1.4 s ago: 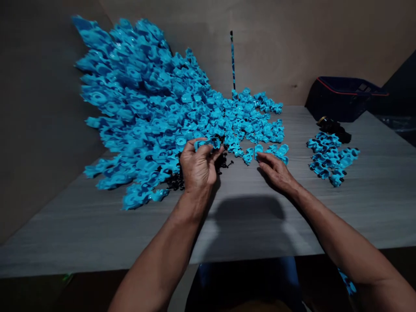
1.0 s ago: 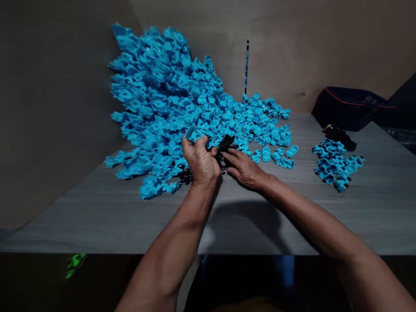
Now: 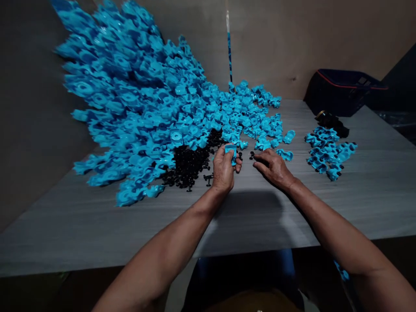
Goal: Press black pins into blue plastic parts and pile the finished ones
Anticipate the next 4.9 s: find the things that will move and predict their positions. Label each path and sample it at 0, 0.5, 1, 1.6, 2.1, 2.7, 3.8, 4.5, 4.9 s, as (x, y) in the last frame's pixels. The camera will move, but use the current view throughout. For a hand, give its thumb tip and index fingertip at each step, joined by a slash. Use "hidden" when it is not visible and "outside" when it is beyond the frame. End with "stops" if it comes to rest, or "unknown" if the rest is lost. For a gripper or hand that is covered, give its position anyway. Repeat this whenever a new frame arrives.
blue plastic part: (231, 153) (244, 159) (248, 158) (257, 161) (258, 163) (256, 164) (255, 164) (253, 161) (262, 154)
black axle pin: (254, 156) (260, 163) (268, 151) (260, 161) (260, 162) (258, 159) (256, 160) hidden hidden
left hand: (236, 149)/(233, 146) (251, 155)/(245, 147) (249, 154)/(249, 143) (259, 159)/(261, 148) (259, 161)/(262, 150) (258, 157)/(258, 154) (255, 160)/(259, 155) (249, 151)/(252, 147) (248, 150)/(252, 148)
right hand: (255, 163)/(251, 160) (264, 167)/(261, 164) (270, 153)/(269, 155) (263, 161)/(258, 165) (263, 162)/(260, 168) (264, 161)/(258, 160) (259, 164)/(259, 158) (253, 174)/(254, 146) (261, 161)/(263, 138)

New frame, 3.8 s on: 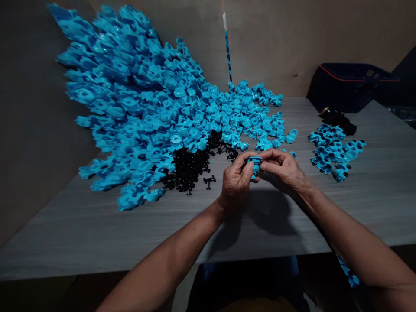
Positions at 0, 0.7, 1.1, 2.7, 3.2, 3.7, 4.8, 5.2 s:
blue plastic part: (254, 166) (253, 163) (262, 155) hidden hidden hidden hidden hidden
blue plastic part: (292, 154) (292, 154) hidden (294, 154) (255, 158) (248, 174) (252, 172) (252, 172)
black axle pin: hidden hidden hidden hidden (254, 168) (263, 164) (253, 167) (253, 168)
left hand: (255, 162)/(258, 157) (248, 153)/(252, 148) (247, 152)/(252, 150) (286, 159)/(294, 156) (259, 151)/(249, 144) (251, 170)/(247, 160) (251, 168)/(253, 157) (253, 169)/(253, 158)
right hand: (259, 167)/(259, 160) (253, 177)/(254, 148) (261, 163)/(263, 139) (252, 172)/(245, 173) (258, 169)/(255, 174) (268, 167)/(265, 169) (262, 166)/(256, 168) (259, 171)/(251, 172)

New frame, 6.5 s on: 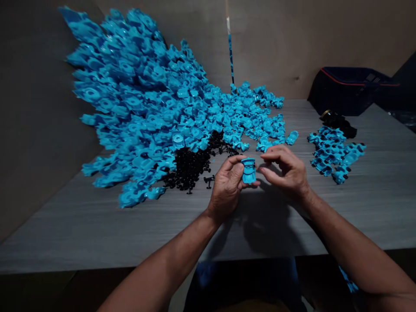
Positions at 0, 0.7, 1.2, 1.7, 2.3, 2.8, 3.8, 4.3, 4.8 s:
blue plastic part: (249, 172) (249, 174) (249, 176) (248, 172) (203, 156) (240, 170) (251, 174) (253, 174) (250, 172)
black axle pin: hidden hidden hidden hidden hidden (260, 161) (252, 173) (255, 169) (245, 212)
left hand: (246, 165)/(245, 160) (249, 167)/(247, 163) (250, 171)/(247, 167) (253, 170)/(250, 159) (206, 153)/(196, 149) (249, 173)/(244, 165) (259, 175)/(256, 162) (255, 172)/(256, 163) (249, 165)/(252, 159)
right hand: (260, 168)/(257, 160) (256, 167)/(252, 164) (253, 173)/(252, 167) (255, 166)/(253, 164) (244, 169)/(237, 160) (261, 164)/(263, 166) (256, 172)/(251, 175) (260, 168)/(257, 175) (258, 167)/(258, 159)

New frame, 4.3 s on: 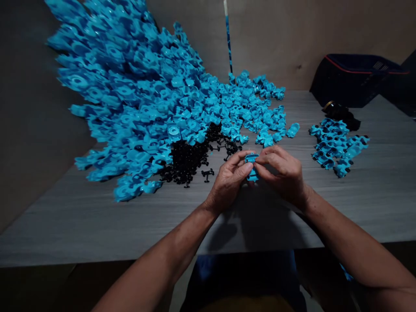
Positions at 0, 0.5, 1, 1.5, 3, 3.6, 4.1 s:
blue plastic part: (252, 167) (248, 165) (248, 166) (236, 158) (249, 166) (250, 170) (254, 164)
black axle pin: (254, 162) (243, 205) (243, 205) hidden (255, 162) (251, 162) hidden
left hand: (253, 164)/(255, 156) (247, 157)/(250, 152) (249, 158)/(250, 153) (231, 146)/(235, 146) (249, 164)/(253, 155) (250, 162)/(254, 157) (238, 150)/(253, 150)
right hand: (258, 161)/(255, 168) (257, 159)/(256, 152) (256, 161)/(257, 160) (256, 203)/(257, 213) (255, 164)/(260, 165) (253, 164)/(254, 163) (248, 180)/(248, 150)

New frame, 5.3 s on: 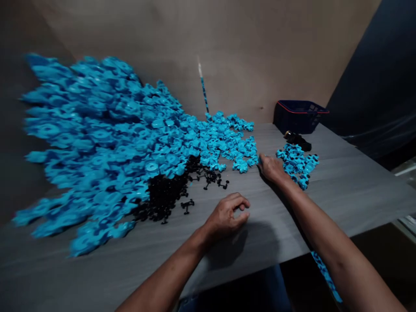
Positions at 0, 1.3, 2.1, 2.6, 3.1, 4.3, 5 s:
bunch of blue plastic parts: (237, 144) (229, 143) (233, 147) (237, 153) (240, 158) (230, 158) (230, 158)
left hand: (244, 214)/(248, 210) (246, 206)/(241, 183) (242, 202)/(232, 188) (242, 202)/(232, 177) (245, 210)/(244, 187) (242, 199)/(236, 183) (195, 250)/(196, 240)
right hand: (257, 163)/(258, 160) (237, 147)/(236, 145) (224, 130)/(224, 126) unknown

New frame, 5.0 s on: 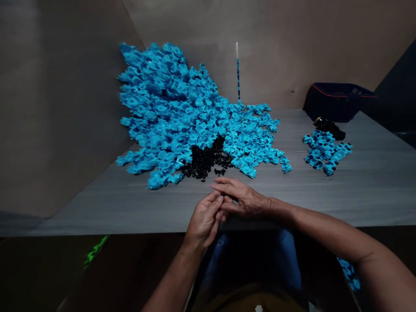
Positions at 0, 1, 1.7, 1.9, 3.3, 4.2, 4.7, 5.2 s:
blue plastic part: hidden hidden hidden (229, 150) (246, 164) (246, 163) (246, 167) (247, 163)
black axle pin: hidden (229, 193) (261, 150) (258, 152) (247, 163) (247, 157) stops
left hand: (229, 195)/(228, 192) (228, 188)/(225, 185) (241, 158)/(237, 153) (237, 156)/(234, 149) (251, 165)/(250, 156) (246, 158)/(248, 156) (247, 162)/(250, 159) (249, 160)/(250, 152)
right hand: (220, 207)/(209, 188) (228, 200)/(230, 194) (260, 151)/(262, 151) (258, 153)/(260, 153) (251, 163)/(250, 166) (251, 162)/(251, 156) (250, 162)/(248, 161) (251, 161)/(250, 159)

